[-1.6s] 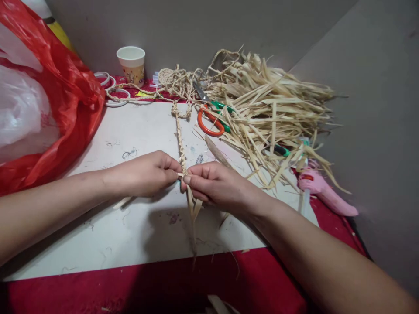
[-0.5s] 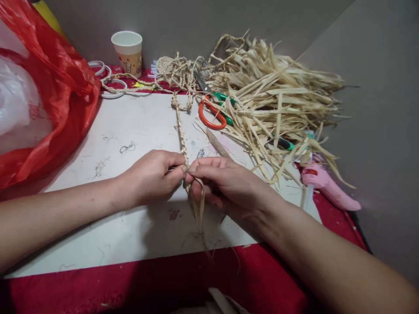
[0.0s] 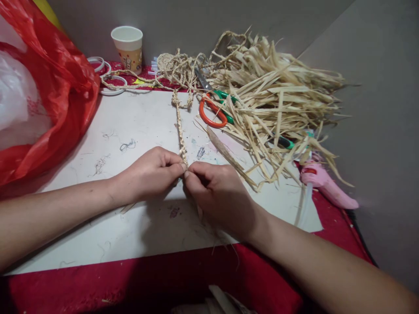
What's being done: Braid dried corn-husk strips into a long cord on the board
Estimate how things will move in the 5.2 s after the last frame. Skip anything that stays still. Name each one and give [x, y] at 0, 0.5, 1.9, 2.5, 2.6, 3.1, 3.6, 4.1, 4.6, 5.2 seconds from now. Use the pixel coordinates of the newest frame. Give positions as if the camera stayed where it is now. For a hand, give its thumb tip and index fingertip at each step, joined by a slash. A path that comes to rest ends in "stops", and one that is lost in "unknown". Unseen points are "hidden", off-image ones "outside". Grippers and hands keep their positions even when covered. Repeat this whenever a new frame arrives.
left hand: [186, 170]/[177, 186] [188, 174]/[182, 187] [179, 175]/[169, 186] [185, 189]/[179, 190] [184, 190]/[180, 187] [187, 233]/[172, 232] [186, 175]/[188, 181] [186, 175]/[181, 188] [181, 172]/[178, 186] [179, 174]/[178, 187]
right hand: [186, 176]/[192, 193] [187, 196]/[186, 199] [190, 177]/[195, 189] [184, 171]/[208, 189] [183, 171]/[207, 191] [181, 171]/[181, 184] [178, 169]/[183, 184] [181, 169]/[191, 186] [181, 178]/[180, 187] [190, 174]/[202, 189]

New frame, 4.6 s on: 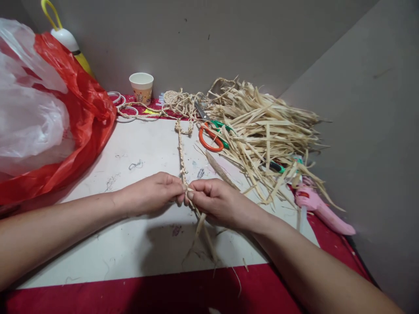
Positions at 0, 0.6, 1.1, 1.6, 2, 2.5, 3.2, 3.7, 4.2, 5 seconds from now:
left hand: [185, 192]/[183, 204] [184, 193]/[183, 205] [188, 194]/[184, 208] [196, 194]/[194, 204] [195, 195]/[192, 208] [181, 204]/[174, 207] [186, 246]/[185, 245] [189, 195]/[190, 198] [180, 195]/[181, 207] [190, 194]/[183, 204]
right hand: [185, 197]/[184, 206] [193, 193]/[204, 208] [188, 215]/[195, 228] [193, 187]/[194, 198] [188, 194]/[205, 207] [190, 195]/[200, 210] [184, 195]/[195, 210] [185, 194]/[195, 205] [182, 197]/[186, 208] [187, 199]/[191, 210]

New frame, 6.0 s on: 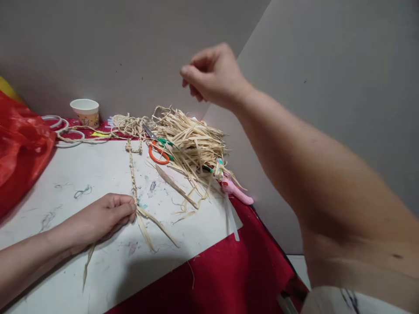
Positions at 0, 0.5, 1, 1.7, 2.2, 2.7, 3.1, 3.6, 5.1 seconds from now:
braided corn-husk cord: [135, 194] [130, 195] [130, 193] [131, 193] [131, 193] [129, 195] [133, 199] [129, 196] [127, 197]
single dried corn-husk strip: hidden hidden [194, 109] [211, 131] [218, 130] [229, 147] [234, 158] [171, 230] hidden
left hand: [138, 206]/[132, 221] [137, 209]/[130, 223] [137, 208]/[131, 222] [135, 211]/[131, 222] [138, 209]/[131, 223] [139, 210]/[133, 225] [142, 217]/[137, 228] [137, 213]/[135, 223] [135, 212]/[131, 235]
right hand: [190, 56]/[194, 72] [204, 117]/[203, 121] [201, 122]/[199, 121] [204, 121]/[207, 117] [212, 121]/[213, 117] [222, 114]/[222, 111] [219, 123]/[214, 130] [155, 209]/[156, 201] [139, 218]/[138, 214]

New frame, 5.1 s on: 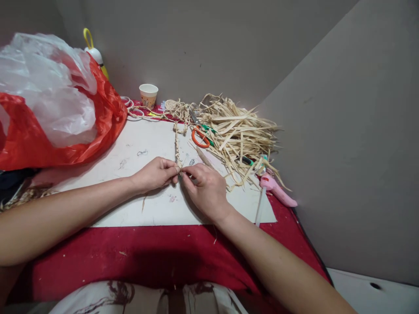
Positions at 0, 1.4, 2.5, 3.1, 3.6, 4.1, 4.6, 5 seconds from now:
single dried corn-husk strip: hidden [205, 209] hidden [216, 206] [206, 207] stops
left hand: [181, 169]/[178, 182] [182, 173]/[179, 182] [183, 173]/[178, 181] [185, 175]/[181, 184] [177, 176]/[179, 185] [178, 179]/[172, 182] [175, 186]/[177, 177] [175, 201]/[176, 199]
right hand: [183, 174]/[182, 173] [186, 172]/[191, 181] [183, 177]/[184, 188] [178, 167]/[185, 184] [180, 175]/[183, 183] [180, 173]/[190, 178] [178, 172]/[191, 180] [178, 173]/[180, 178]

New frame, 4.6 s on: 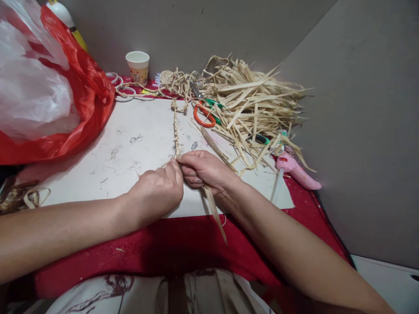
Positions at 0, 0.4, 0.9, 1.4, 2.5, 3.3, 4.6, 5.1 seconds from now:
single dried corn-husk strip: [210, 201] [210, 201] [212, 197] [215, 194] [218, 199] [156, 205] [146, 217] [149, 207]
left hand: [171, 177]/[174, 165] [172, 193]/[175, 190] [175, 152]/[178, 156] [179, 160]/[179, 171] [180, 163]/[176, 173] [181, 161]/[177, 167] [174, 175]/[169, 172] [173, 193]/[176, 193]
right hand: [175, 160]/[190, 168] [175, 160]/[176, 167] [174, 158]/[180, 166] [175, 162]/[181, 169] [182, 165]/[185, 175] [191, 159]/[197, 176] [178, 163]/[194, 172] [175, 164]/[180, 173]

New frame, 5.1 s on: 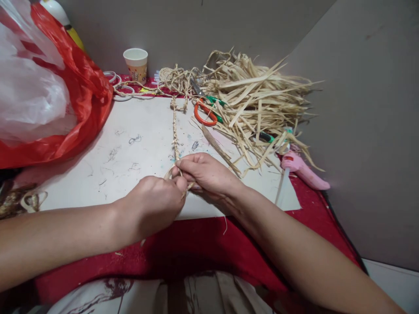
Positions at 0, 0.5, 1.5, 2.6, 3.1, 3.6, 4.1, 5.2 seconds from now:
single dried corn-husk strip: [148, 210] [151, 199] [136, 202] [137, 200] [137, 200] [130, 205] hidden [194, 228]
left hand: [173, 196]/[176, 195] [177, 164]/[181, 164] [182, 162]/[176, 173] [181, 164]/[180, 173] [184, 169]/[178, 176] [178, 167]/[175, 180] [172, 179]/[170, 178] unknown
right hand: [175, 166]/[180, 175] [176, 160]/[181, 171] [183, 166]/[190, 179] [189, 161]/[198, 179] [176, 161]/[185, 176] [179, 167]/[191, 173] [180, 168]/[183, 179] [177, 166]/[180, 174]

